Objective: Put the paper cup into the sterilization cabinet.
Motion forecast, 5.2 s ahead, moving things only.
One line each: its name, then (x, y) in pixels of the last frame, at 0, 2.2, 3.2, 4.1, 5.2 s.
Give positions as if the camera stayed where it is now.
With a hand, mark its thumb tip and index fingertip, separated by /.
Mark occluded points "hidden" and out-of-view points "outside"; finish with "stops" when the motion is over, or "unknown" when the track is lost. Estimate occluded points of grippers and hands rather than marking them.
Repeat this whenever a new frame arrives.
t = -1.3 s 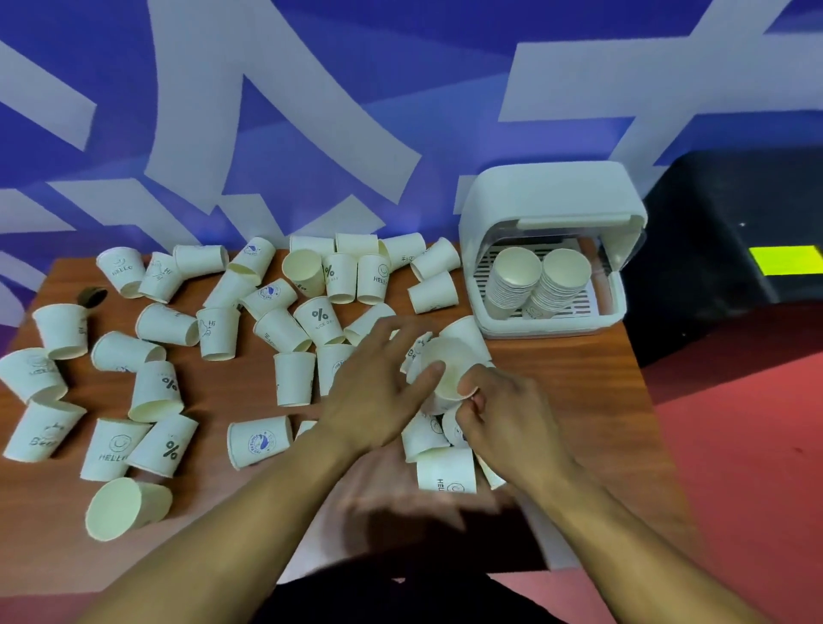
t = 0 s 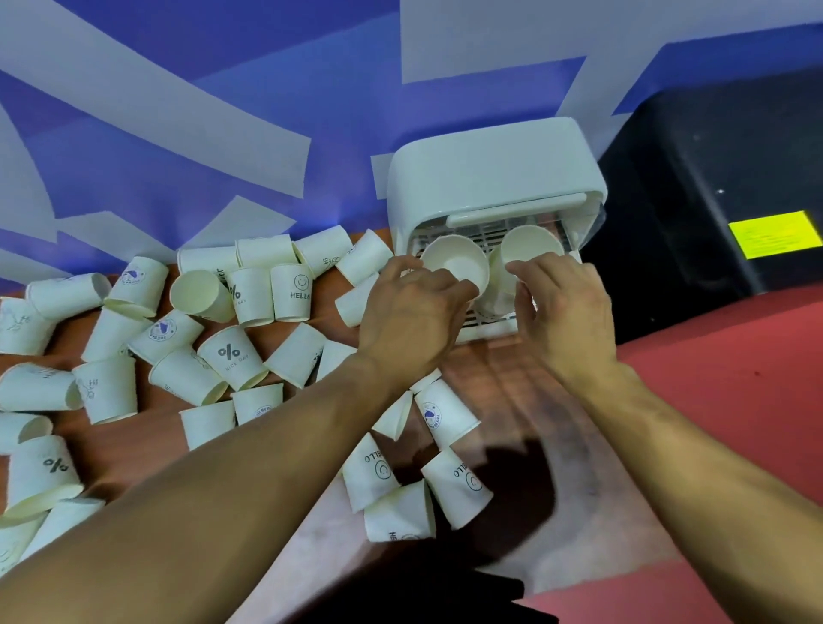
white paper cup: (529, 255) (516, 287) hidden hidden hidden
white paper cup: (455, 266) (456, 288) hidden hidden hidden
white HELLO paper cup: (400, 513) (440, 468) (471, 256) (450, 285) (457, 283)
white HELLO paper cup: (457, 488) (499, 451) (534, 255) (515, 275) (515, 267)
left hand: (462, 296)/(463, 297) (430, 531)/(433, 519) (484, 286)/(475, 288) (459, 307)/(450, 309) (447, 327)/(447, 291)
right hand: (531, 286)/(516, 266) (498, 485)/(505, 491) (516, 284)/(517, 282) (503, 294)/(503, 303) (503, 298)/(507, 290)

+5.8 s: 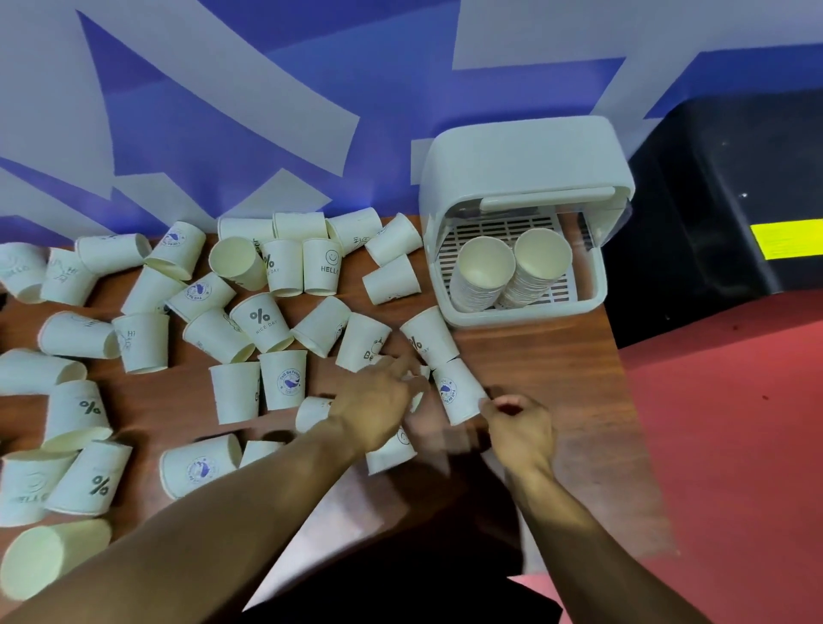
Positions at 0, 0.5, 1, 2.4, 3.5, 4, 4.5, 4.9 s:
white printed paper cup: (409, 383) (393, 372) (493, 274) (487, 262) stops
paper cup with blue logo: (459, 390) (467, 392) (585, 277) (543, 252) stops
white paper cup: (315, 414) (315, 414) (315, 414) (315, 414) hidden hidden (336, 392) (382, 316)
white HELLO paper cup: (391, 452) (391, 452) (391, 452) (391, 452) (391, 452) (379, 443) (403, 423) (471, 352)
left hand: (406, 400)/(421, 390) (413, 394)/(421, 397) (486, 307)/(487, 301) (467, 293)/(477, 274) unknown
right hand: (484, 396)/(490, 403) (473, 399)/(485, 401) (590, 309)/(596, 305) (529, 272)/(530, 262) (398, 459)/(402, 452) (401, 447)/(405, 442) (422, 425)/(429, 418) (485, 354)/(485, 369)

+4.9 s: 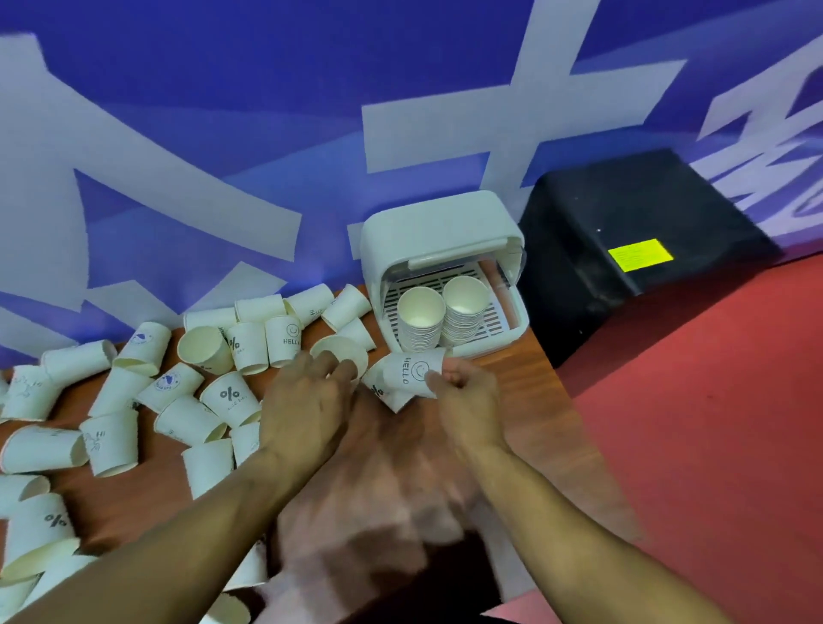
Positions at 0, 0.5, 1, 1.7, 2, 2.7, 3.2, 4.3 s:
white paper cup: (338, 356) (421, 284) (418, 275) (418, 292) (417, 296) (422, 302) stops
white HELLO paper cup: (414, 373) (495, 285) (483, 276) (479, 278) (471, 287) stops
paper cup with blue logo: hidden hidden hidden hidden hidden hidden (165, 623) outside
left hand: (341, 389)/(340, 381) (422, 307)/(415, 305) (430, 300)/(424, 302) (428, 318)/(425, 316) (425, 320)/(424, 318) (430, 331)/(430, 316) (320, 429)/(313, 412) (137, 595)/(127, 590)
right hand: (430, 377)/(430, 386) (505, 302)/(510, 303) (487, 299)/(485, 289) (471, 297)/(477, 307) (461, 306)/(474, 319) (453, 312)/(462, 323) (355, 399)/(358, 373) outside

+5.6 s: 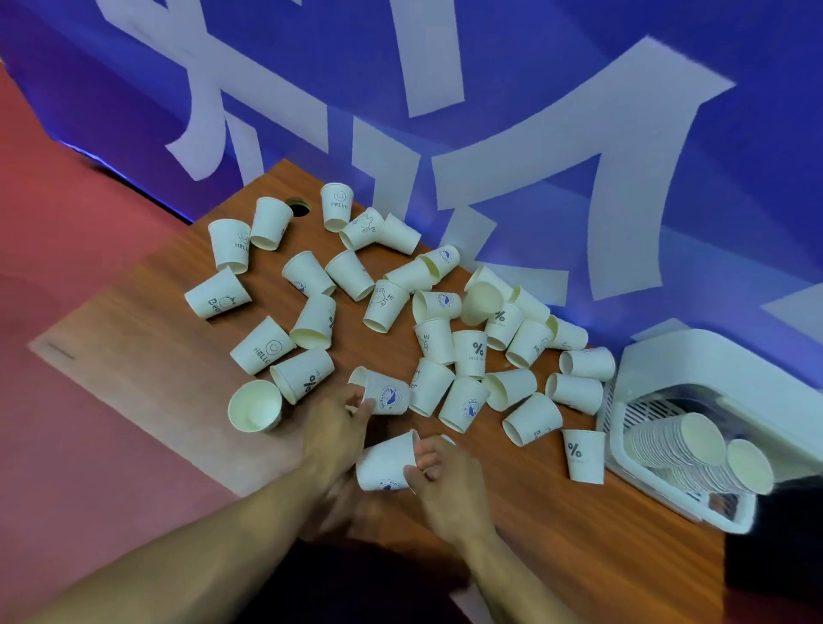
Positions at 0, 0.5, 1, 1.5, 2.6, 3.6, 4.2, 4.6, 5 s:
paper cup with blue logo: (379, 391) (515, 391) (691, 436) (746, 429) (710, 430) (677, 438) (666, 430) (673, 429) (681, 415)
paper cup with blue logo: (388, 462) (578, 454) outside outside outside (785, 473) (759, 468) (762, 460) (777, 445)
stack of white paper cups: (671, 441) (671, 441) (671, 441) (671, 441) (671, 441) (671, 441) (677, 440) (688, 436) (696, 423)
stack of white paper cups: (720, 471) (720, 471) (720, 471) (720, 471) (720, 471) (720, 471) (720, 470) (727, 464) (740, 450)
left hand: (371, 398)/(367, 395) (504, 402)/(507, 406) (692, 453)/(697, 456) (755, 451)/(762, 445) (735, 460)/(705, 455) (696, 462)/(686, 457) (672, 477)/(658, 423) (695, 464)/(676, 414) (702, 446)/(678, 401)
right hand: (406, 465)/(410, 452) (565, 468)/(568, 467) (778, 567)/(792, 557) (821, 511)/outside (772, 489)/(760, 486) (731, 487)/(727, 478) (685, 480)/(726, 473) (688, 466)/(730, 457) (705, 446)/(746, 439)

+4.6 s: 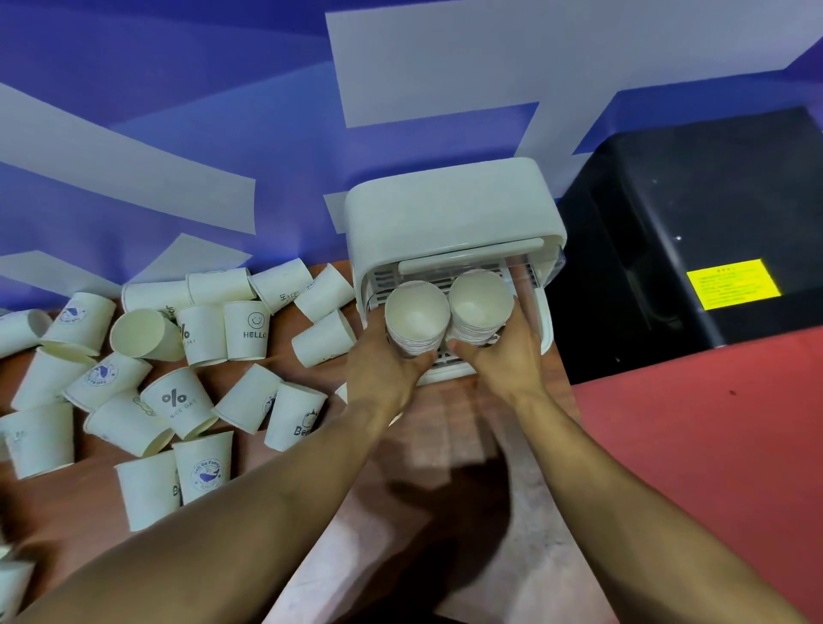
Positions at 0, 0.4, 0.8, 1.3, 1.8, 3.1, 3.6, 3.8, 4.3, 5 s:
paper cup with blue logo: (417, 311) (417, 286) hidden hidden hidden hidden hidden hidden hidden hidden
paper cup with blue logo: (480, 300) (479, 275) hidden hidden hidden hidden hidden hidden hidden hidden
stack of white paper cups: (417, 320) (417, 297) (406, 284) (403, 285) stops
stack of white paper cups: (477, 310) (475, 288) (464, 276) (462, 277) stops
white printed paper cup: (149, 489) (149, 489) (149, 489) (149, 489) (149, 489) (152, 480) (159, 496) (135, 483) (238, 415) (406, 341)
paper cup with blue logo: (203, 466) (203, 466) (203, 466) (203, 466) (203, 466) (194, 470) (195, 475) (185, 475) (336, 406) (478, 332)
left hand: (439, 345)/(398, 301) (439, 316)/(394, 283) (421, 297)/(385, 264) (422, 297)/(392, 287) (404, 372)/(377, 356) (109, 510)/(107, 471) (105, 502)/(119, 473) (87, 503)/(100, 489) (227, 460)/(233, 442) (408, 381)/(412, 372)
right hand: (445, 343)/(484, 294) (443, 312)/(482, 264) (433, 293)/(458, 274) (431, 295)/(459, 273) (413, 351)/(448, 328) (152, 501)/(158, 438) (161, 480)/(172, 446) (154, 481)/(165, 453) (327, 445)/(330, 438) (467, 361)/(468, 353)

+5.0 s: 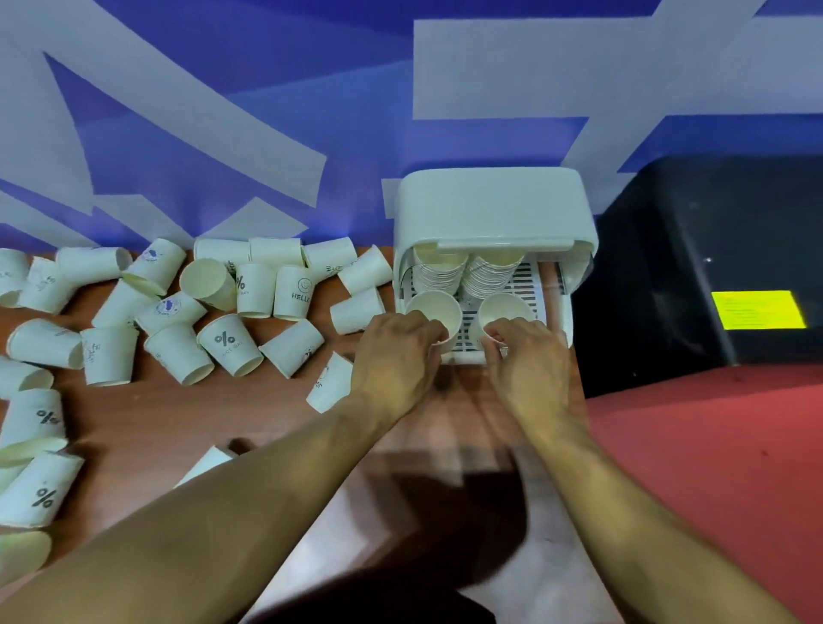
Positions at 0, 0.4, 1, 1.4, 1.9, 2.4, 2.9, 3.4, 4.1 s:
paper cup with blue logo: (502, 322) (483, 326) (483, 327) (475, 327) (475, 327) (475, 327) (475, 327) (475, 327) hidden
paper cup with black lettering: (331, 383) (331, 383) (331, 383) (331, 383) (343, 389) (324, 358) (360, 317) (405, 302) (429, 305)
paper cup with percent sign: (392, 374) (392, 374) (392, 374) (392, 374) (380, 370) (377, 385) (412, 312) (502, 295) (491, 325)
left hand: (431, 351)/(436, 344) (425, 345)/(431, 338) (433, 349)/(436, 343) (411, 353)/(421, 329) (337, 390)/(347, 361) (316, 378)/(314, 372) (357, 336)/(357, 328) (410, 332)/(409, 326) (432, 332)/(435, 324)
right hand: (487, 344)/(489, 338) (471, 345)/(471, 343) (461, 345)/(467, 338) (458, 342)/(463, 320) (382, 392)/(368, 354) (365, 375)/(359, 367) (395, 321)/(406, 317) (497, 321)/(492, 316) (480, 346)/(481, 348)

